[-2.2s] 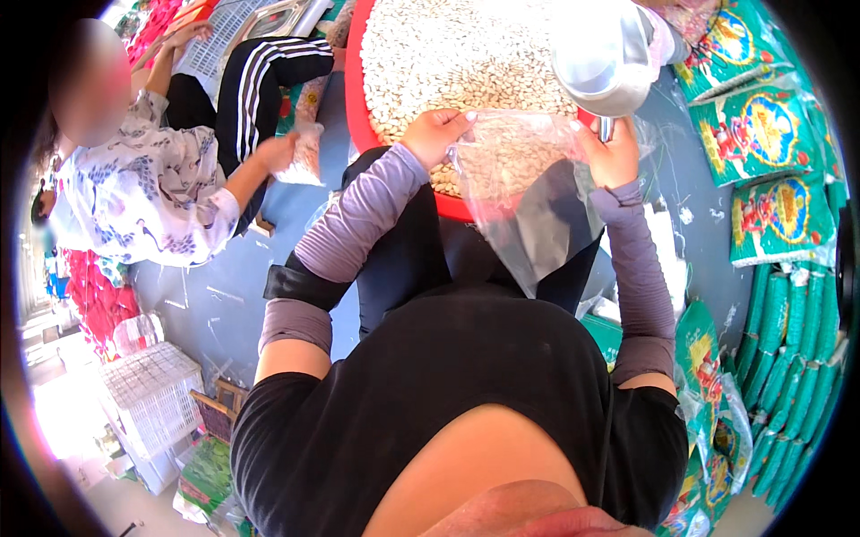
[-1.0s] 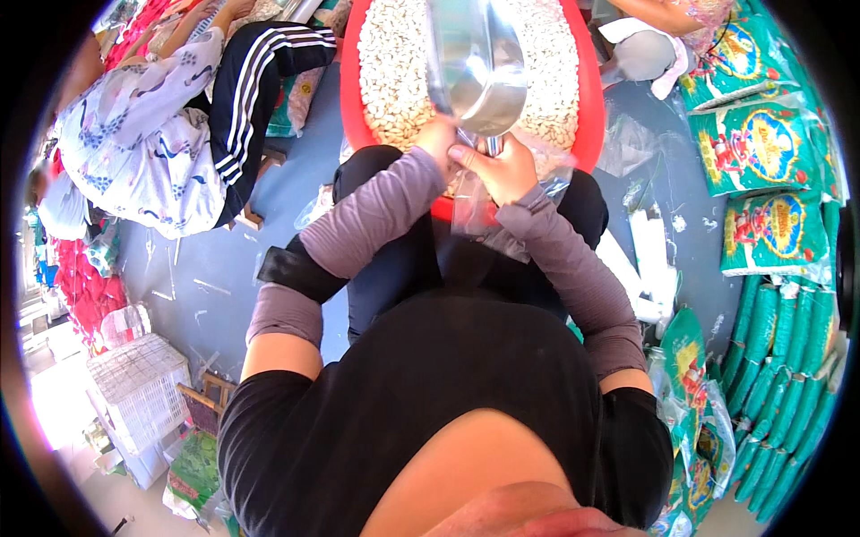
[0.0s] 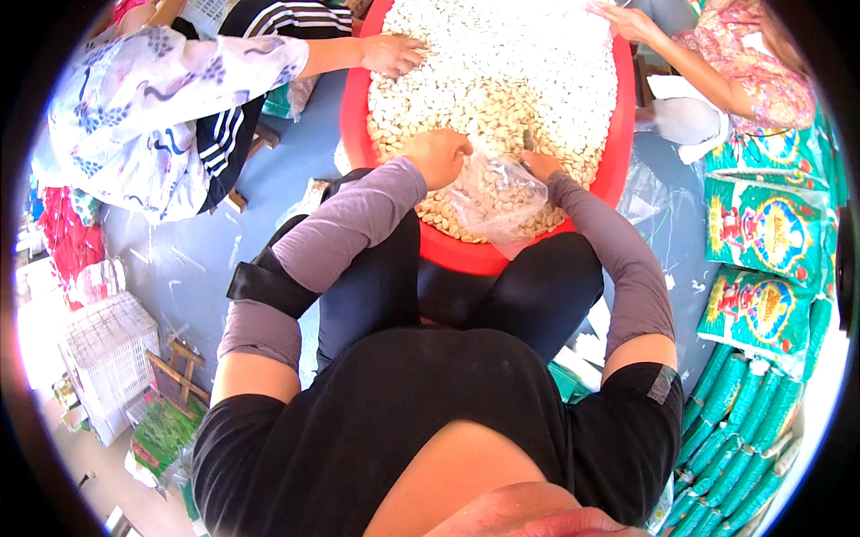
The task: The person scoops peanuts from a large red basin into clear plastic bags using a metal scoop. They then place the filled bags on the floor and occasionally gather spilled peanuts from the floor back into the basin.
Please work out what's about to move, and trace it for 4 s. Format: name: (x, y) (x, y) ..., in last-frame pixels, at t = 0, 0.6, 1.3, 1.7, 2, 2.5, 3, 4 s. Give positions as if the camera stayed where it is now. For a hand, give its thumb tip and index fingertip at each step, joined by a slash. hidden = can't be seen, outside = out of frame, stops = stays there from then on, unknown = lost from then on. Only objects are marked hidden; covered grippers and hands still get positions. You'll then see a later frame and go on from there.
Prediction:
metal scoop: (511, 137) (560, 135) (576, 150) (517, 130) (547, 121) (510, 143) (609, 135) (618, 278)
clear plastic bag: (494, 195) (498, 169) (473, 151) (470, 144) (477, 142) (486, 142) (464, 137) hidden
left hand: (456, 154)/(466, 152) (460, 141)/(469, 114) (443, 135)/(450, 107) (432, 137)/(451, 123) (442, 132)/(451, 106) (460, 127)/(465, 101) (432, 103)/(442, 78) (281, 171)/(280, 165)
right hand: (522, 156)/(528, 162) (604, 162)/(601, 182) (602, 171)/(618, 177) (534, 147)/(536, 156) (573, 148)/(567, 159) (545, 153)/(559, 173) (630, 192)/(635, 199) (583, 303)/(591, 306)

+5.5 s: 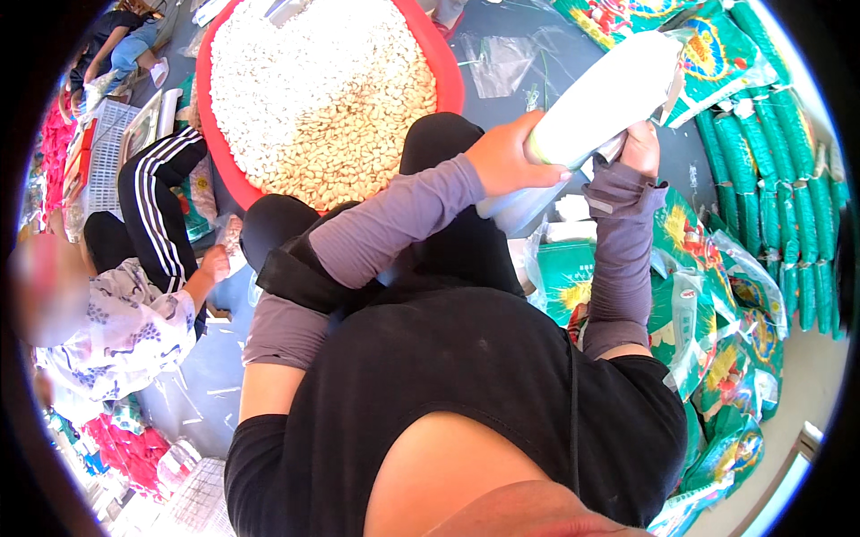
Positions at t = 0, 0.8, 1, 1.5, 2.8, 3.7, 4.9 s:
metal scoop: (669, 97) (631, 83) (621, 82) (561, 87) (624, 104) (584, 110) (589, 128)
bundle of plastic bags: (580, 124) (537, 150) (521, 156) (495, 165) (542, 151) (533, 168) (535, 170)
left hand: (565, 181)/(557, 131) (534, 180)/(520, 150) (522, 186)/(519, 165) (483, 118)/(527, 154) (515, 196)/(526, 202) (536, 243)/(539, 245) (361, 183)/(364, 175)
right hand: (624, 104)/(614, 87) (561, 107)/(567, 90) (563, 99)/(558, 87) (528, 103)/(502, 92) (589, 97)/(581, 89) (569, 127)/(571, 129) (563, 159)/(565, 159)

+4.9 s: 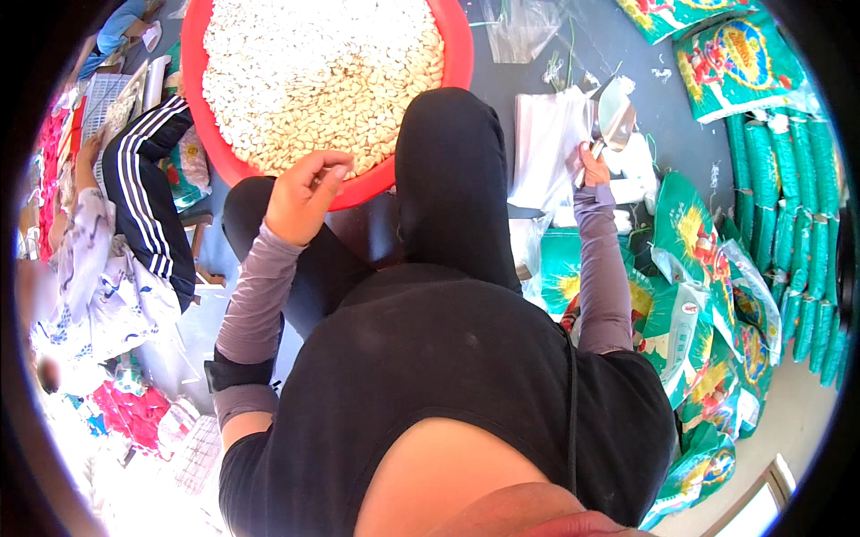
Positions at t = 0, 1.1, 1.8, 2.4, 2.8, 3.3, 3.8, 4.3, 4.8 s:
metal scoop: (614, 114) outside outside outside (281, 19) (394, 47) (371, 25) (351, 8) (347, 67)
bundle of plastic bags: (548, 148) (562, 131) stops
clear plastic bag: hidden (341, 82) (288, 92) (308, 104) (306, 122) (335, 119) (323, 110) (300, 108) (319, 98)
clear plastic bag: hidden (289, 236) (316, 195) (301, 206) (314, 218) (295, 189) (302, 178) (314, 168) (325, 159)
left hand: (343, 173)/(347, 163) (289, 163)/(268, 129) (276, 118)/(280, 109) (287, 130)/(283, 131) (300, 138)/(289, 127) (275, 140)/(288, 125) (290, 137)/(283, 101) (271, 132)/(249, 98) (305, 114)/(282, 68)
right hand: (580, 145)/(583, 144) (326, 73)/(321, 58) (319, 45)/(322, 51) (323, 69)/(345, 58) (312, 106)/(322, 93) (417, 46)/(448, 55) (363, 61)/(379, 65) (393, 12)/(412, 28) (387, 51)/(413, 62)

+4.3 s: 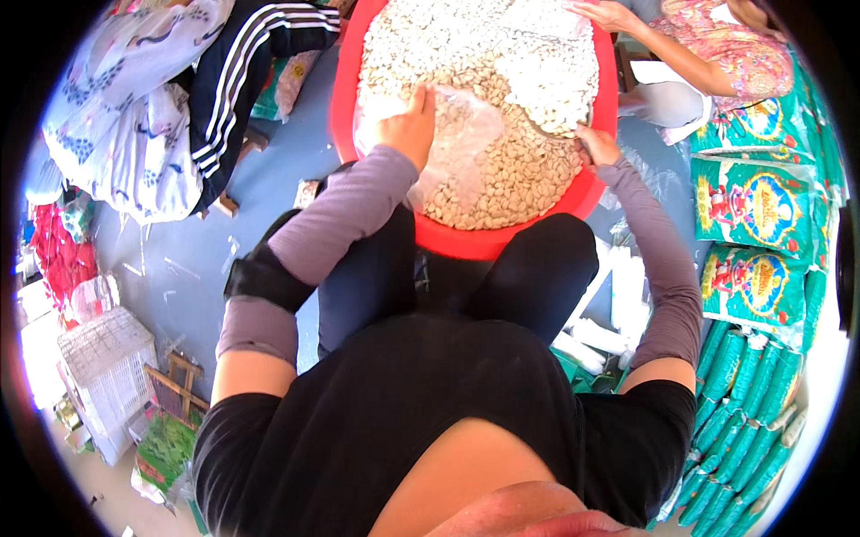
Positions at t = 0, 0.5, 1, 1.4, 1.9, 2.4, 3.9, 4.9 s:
metal scoop: (551, 91) (523, 144) (484, 110) (539, 146) (532, 114) (535, 141) (559, 120) (609, 77)
clear plastic bag: (464, 141) (484, 143) (455, 121) (469, 121) (475, 118) (477, 130) (256, 237) hidden
clear plastic bag: (439, 201) (448, 198) (445, 189) (449, 198) (449, 201) (447, 204) (289, 288) (495, 145)
left hand: (421, 137)/(429, 91) (461, 148)/(476, 95) (436, 130)/(426, 81) (426, 139)/(452, 128) (444, 133)/(461, 93) (454, 139)/(459, 93) (243, 258)/(233, 234) (460, 135)/(463, 117)
right hand: (578, 126)/(576, 146) (563, 162)/(570, 183) (517, 140)/(531, 134) (555, 151)/(562, 166) (551, 135)/(547, 149) (577, 154)/(575, 170) (582, 165)/(580, 184) (544, 120)/(558, 120)

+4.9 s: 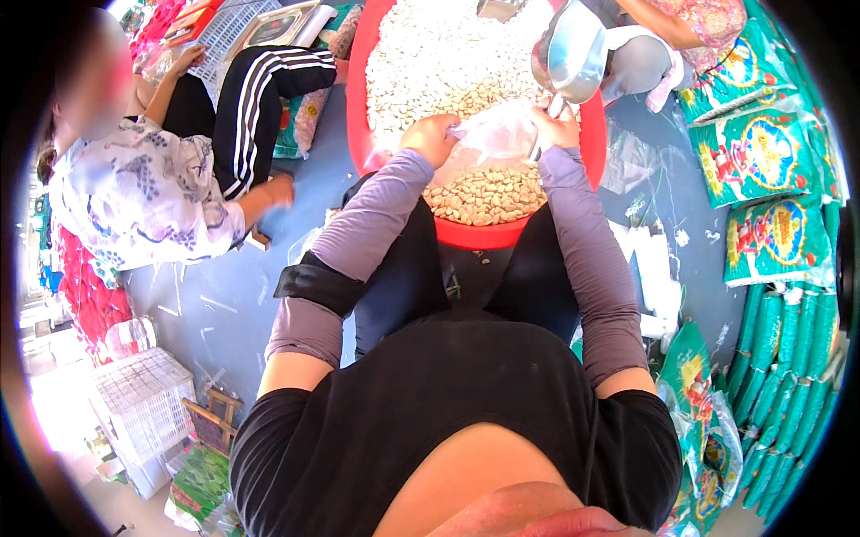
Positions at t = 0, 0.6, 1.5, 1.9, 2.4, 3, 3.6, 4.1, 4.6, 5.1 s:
metal scoop: (571, 54) (586, 56) (554, 61) (605, 80) (592, 58) (521, 58) (533, 106) (463, 124) (484, 94) (526, 100)
clear plastic bag: (490, 138) (496, 165) (468, 146) (506, 133) (495, 142) (477, 159) (491, 153) (477, 166) (491, 158) (476, 149)
clear plastic bag: hidden hidden (410, 184) (410, 218) (430, 189) (443, 211) (437, 205) (443, 212) stops
left hand: (458, 136)/(457, 120) (471, 153)/(463, 128) (391, 84)/(419, 95) (408, 87)/(474, 118) (454, 125)/(453, 121) (477, 141)/(475, 137) (434, 130)/(446, 116) (438, 161)/(454, 134) (429, 161)/(444, 131) (434, 156)/(438, 120)
right hand: (526, 106)/(539, 104) (554, 99)/(564, 108) (534, 107)/(544, 107) (553, 101)/(567, 106) (551, 103)/(559, 109) (492, 125)/(502, 124) (553, 123)/(564, 140) (467, 117)/(476, 128) (517, 107)/(527, 125) (556, 124)/(560, 140)

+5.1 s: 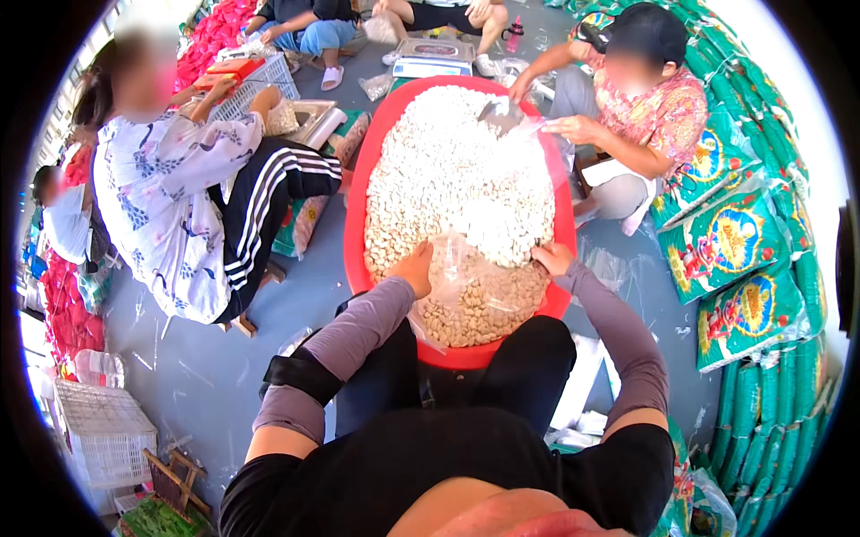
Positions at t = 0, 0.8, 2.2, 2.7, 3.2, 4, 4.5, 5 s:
metal scoop: (508, 231) (459, 249) (426, 249) (445, 193) (409, 165) (457, 200) (421, 199) (484, 186)
clear plastic bag: (460, 275) (433, 269) (417, 262) (399, 255) (396, 247) (317, 319) (329, 298) (329, 298)
clear plastic bag: (427, 329) (435, 326) (427, 315) (424, 297) (409, 294) (473, 288) (434, 300) (449, 279)
left hand: (422, 279)/(429, 246) (420, 262)/(410, 228) (406, 252)/(393, 223) (378, 250)/(370, 231) (380, 248)/(371, 214) (317, 289)/(313, 282) (416, 270)/(423, 225) (429, 257)/(424, 242)
right hand: (533, 253)/(536, 267) (499, 255)/(506, 246) (444, 256)/(466, 254) (447, 243)/(456, 241) (411, 222)/(413, 222) (470, 255)/(473, 256) (436, 250)/(419, 257) (466, 243)/(470, 247)

